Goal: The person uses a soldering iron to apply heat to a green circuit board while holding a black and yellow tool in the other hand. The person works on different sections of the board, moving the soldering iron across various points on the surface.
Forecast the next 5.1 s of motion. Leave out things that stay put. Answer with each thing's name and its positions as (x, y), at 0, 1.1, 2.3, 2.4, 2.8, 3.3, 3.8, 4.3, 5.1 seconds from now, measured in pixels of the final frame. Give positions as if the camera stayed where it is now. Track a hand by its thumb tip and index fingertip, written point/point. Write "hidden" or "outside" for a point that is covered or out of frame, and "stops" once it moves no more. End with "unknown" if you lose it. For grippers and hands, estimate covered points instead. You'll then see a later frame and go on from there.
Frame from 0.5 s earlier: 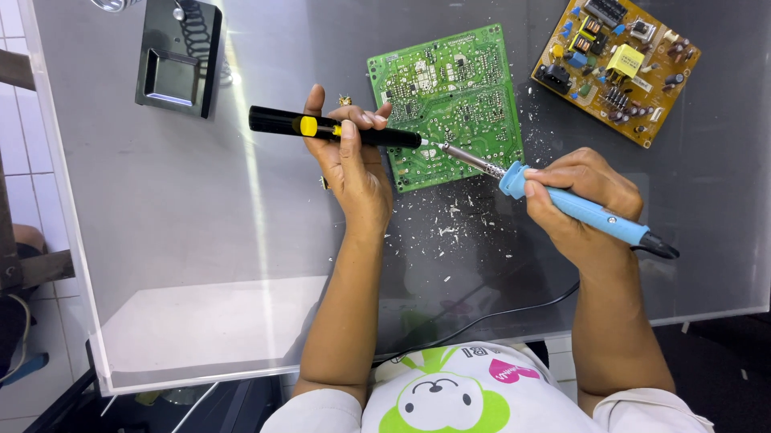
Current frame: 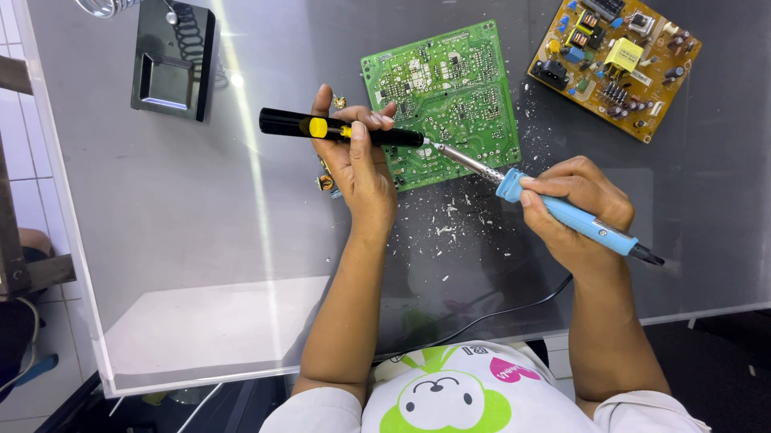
black and yellow desoldering pump: (342, 130) (315, 164) (307, 163) (310, 161) (335, 126) (330, 103) (344, 103) stops
blue soldering iron: (549, 203) (550, 189) (555, 178) (556, 177) (584, 140) (599, 101) (583, 137) (578, 138) (578, 142)
left hand: (356, 127)/(327, 95) (220, 160)/(312, 183) (248, 146)/(280, 151) (245, 146)/(281, 145) (359, 127)/(326, 94) (343, 95)/(313, 59) (367, 98)/(337, 59) stops
right hand: (524, 189)/(526, 187) (589, 182)/(561, 178) (593, 184)/(566, 167) (599, 183)/(569, 167) (639, 126)/(593, 136) (649, 68)/(598, 97) (626, 117)/(578, 130) (620, 121)/(575, 137) (618, 124)/(577, 138)

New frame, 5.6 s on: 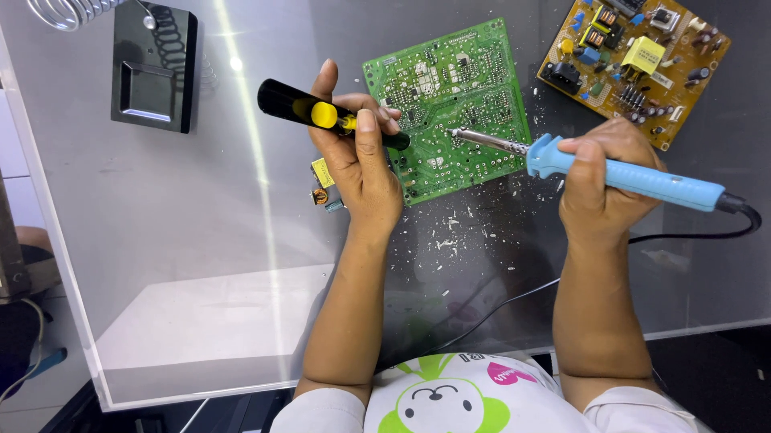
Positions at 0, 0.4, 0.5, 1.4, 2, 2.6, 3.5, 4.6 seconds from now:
black and yellow desoldering pump: (335, 119) (332, 121) (329, 119) (345, 116) (348, 118) (378, 125) (300, 154) (322, 127)
blue soldering iron: (590, 167) (576, 146) (571, 146) (593, 162) (584, 167) (609, 188) (602, 156) (588, 167)
left hand: (363, 115)/(328, 71) (357, 116)/(321, 77) (348, 114)/(332, 85) (355, 112)/(341, 76) (363, 115)/(343, 78) (405, 123)/(393, 86) (255, 139)/(264, 115) (304, 125)/(319, 100)
right hand: (589, 138)/(572, 148) (549, 112)/(542, 132) (533, 118)/(535, 131) (572, 133)/(575, 143) (580, 139)/(569, 153) (623, 173)/(611, 166) (638, 135)/(597, 147) (613, 149)/(583, 153)

